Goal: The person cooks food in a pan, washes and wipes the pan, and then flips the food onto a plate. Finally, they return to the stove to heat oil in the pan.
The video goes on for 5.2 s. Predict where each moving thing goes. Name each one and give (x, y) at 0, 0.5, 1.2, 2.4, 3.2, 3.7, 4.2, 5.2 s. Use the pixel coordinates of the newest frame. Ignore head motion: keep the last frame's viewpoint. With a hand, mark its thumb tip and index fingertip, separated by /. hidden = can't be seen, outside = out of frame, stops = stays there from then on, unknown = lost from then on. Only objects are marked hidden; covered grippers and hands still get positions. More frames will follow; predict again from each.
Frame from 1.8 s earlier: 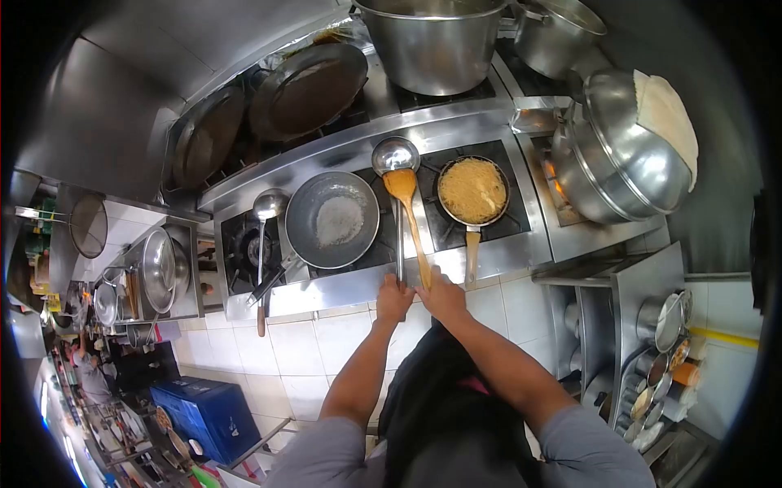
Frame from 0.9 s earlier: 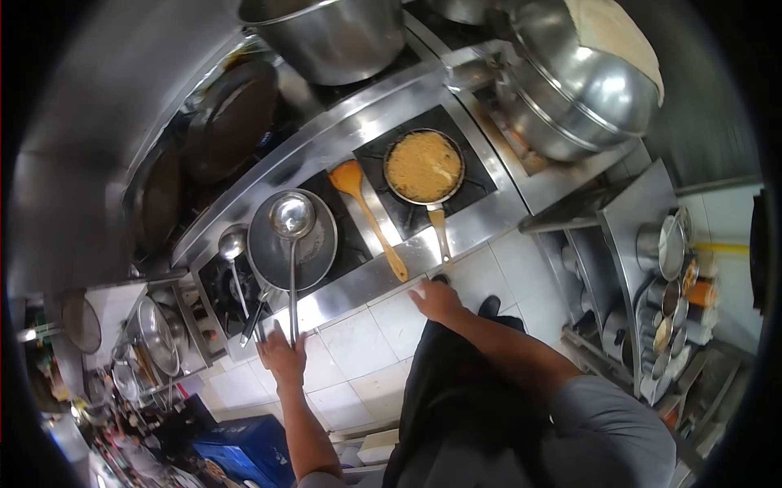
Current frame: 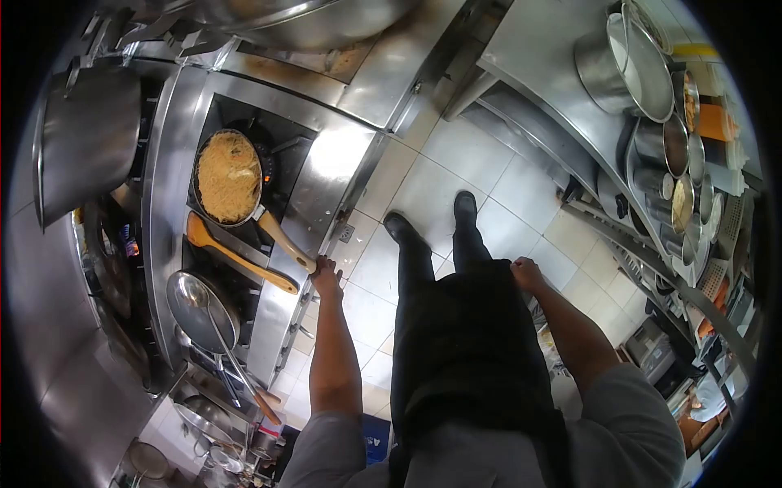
left hand: (323, 258)/(326, 256) (323, 258)/(326, 256) (268, 232)/(294, 235) (271, 242)/(291, 259) (242, 248)/(261, 271) (259, 245)/(281, 264) (260, 250)/(284, 252) (283, 247)/(289, 247)
right hand: (513, 264)/(515, 265) (502, 255)/(503, 259) (538, 261)/(538, 264) (523, 270)/(523, 272) (519, 266)/(522, 267) (523, 271)/(522, 273) (525, 276)/(524, 276) (536, 272)/(532, 272)

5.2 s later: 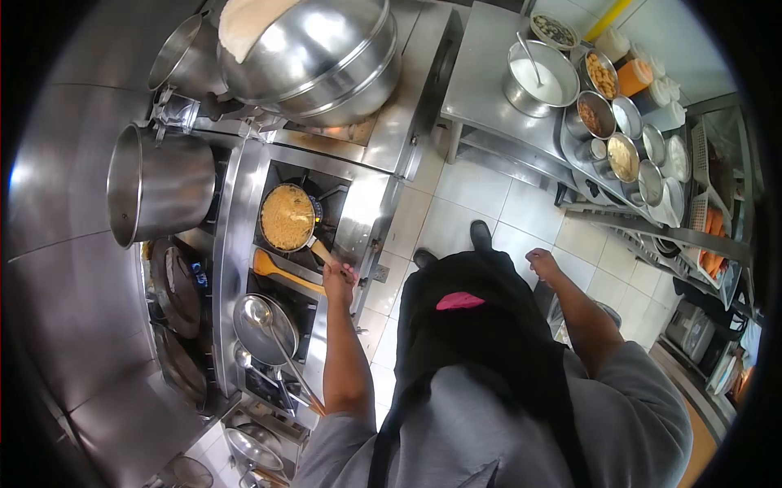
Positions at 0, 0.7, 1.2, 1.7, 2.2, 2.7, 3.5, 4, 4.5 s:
left hand: (336, 261)/(340, 261) (375, 286)/(379, 289) (368, 280)/(367, 280) stops
right hand: (529, 256)/(528, 258) (545, 260)/(545, 263) (544, 270)/(544, 274) (542, 273)/(544, 277) (542, 271)/(543, 274) (541, 268)/(542, 269) (530, 260)/(531, 263) (539, 277)/(541, 279) (537, 269)/(538, 271)

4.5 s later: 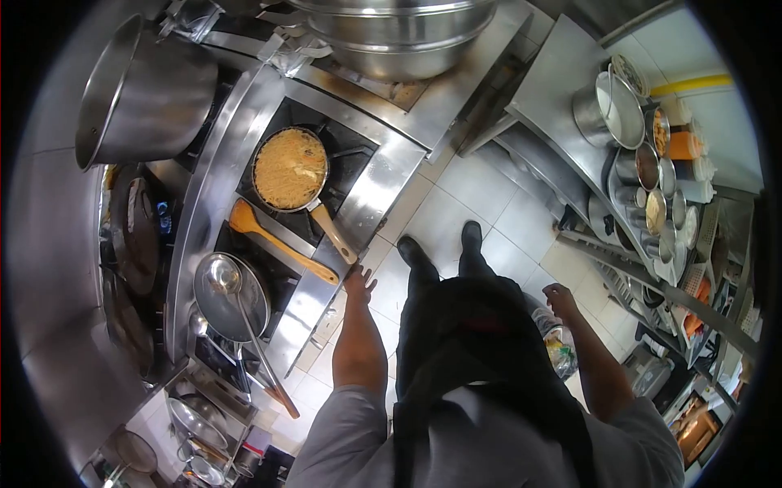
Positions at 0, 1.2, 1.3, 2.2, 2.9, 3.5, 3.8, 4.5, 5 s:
wooden spatula: (281, 246) (259, 221) (263, 210) (288, 194) (289, 194) (283, 187) (275, 183) (241, 175) (240, 192)
left hand: (360, 266)/(357, 260) (255, 281)/(244, 266) (252, 265)/(243, 247) (270, 245)/(266, 213) (272, 235)/(271, 211) (275, 217)/(271, 203) (261, 211)/(264, 203) (218, 188)/(225, 176) (218, 223)/(219, 209)
right hand: (547, 290)/(545, 292) (379, 246)/(381, 245) (351, 247)/(356, 247) (340, 248)/(344, 251) stops

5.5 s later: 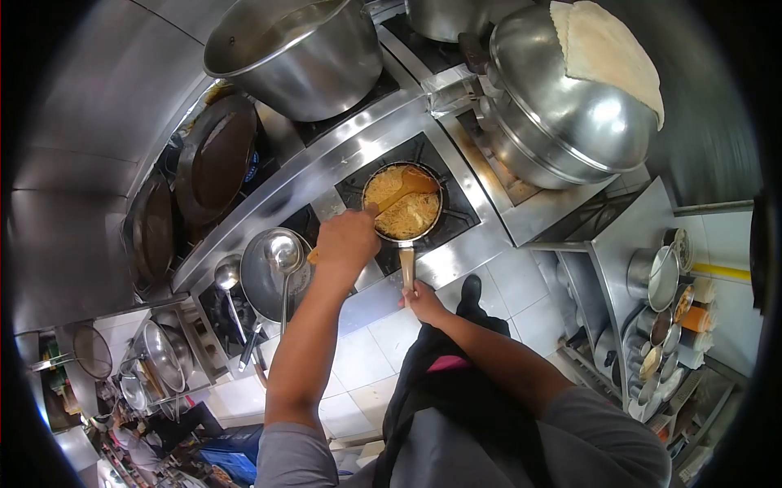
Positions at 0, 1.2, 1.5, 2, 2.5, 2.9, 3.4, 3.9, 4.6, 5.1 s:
wooden spatula: (381, 206) (373, 197) (370, 219) (374, 240) (385, 248) (386, 251) (327, 256) (369, 220) (365, 241) (354, 249)
left hand: (362, 231)/(372, 209) (353, 215)/(357, 206) (354, 254)/(353, 236) (383, 282)/(370, 262) (407, 292)/(385, 277) (407, 301)/(394, 286) (299, 284)/(307, 264) (345, 218)/(340, 216) (347, 287)/(351, 281) (351, 282)/(364, 284)
right hand: (407, 290)/(407, 292) (404, 289)/(404, 291) (405, 289)/(405, 293) (404, 288)/(405, 296) (407, 289)/(404, 286) (407, 288)/(404, 287) (408, 289)/(406, 295) (407, 289)/(406, 294) (419, 290)/(418, 292) (429, 295)/(427, 299)

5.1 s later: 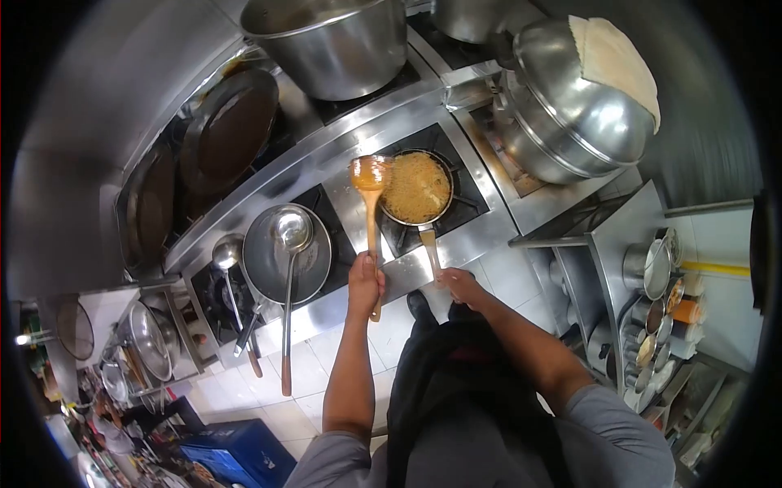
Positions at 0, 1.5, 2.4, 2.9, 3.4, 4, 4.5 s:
wooden spatula: (371, 226) (370, 261) stops
empty black frying pan with wooden handle: hidden hidden hidden hidden hidden (367, 255) (379, 274)
left hand: (369, 257)/(381, 260) (412, 329)/(411, 326) (411, 285)/(406, 286) (411, 285)/(408, 285) (418, 373)/(411, 364) (370, 270)/(368, 273) (370, 292)/(372, 297)
right hand: (441, 277)/(438, 281) (501, 415)/(496, 415) (497, 419)/(492, 419) (491, 425)/(486, 425) (459, 440)/(456, 437) (459, 380)/(455, 388) (467, 373)/(465, 368)

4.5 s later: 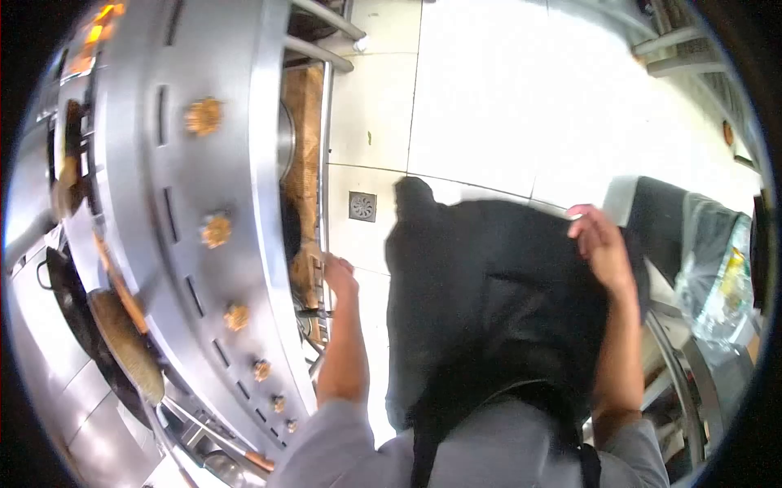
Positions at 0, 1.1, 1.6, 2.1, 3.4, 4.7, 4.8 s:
empty black frying pan with wooden handle: (291, 228) hidden hidden outside outside outside outside
left hand: (327, 255)/(336, 258) outside outside outside outside (262, 482)/(261, 477) (264, 487)/(259, 482)

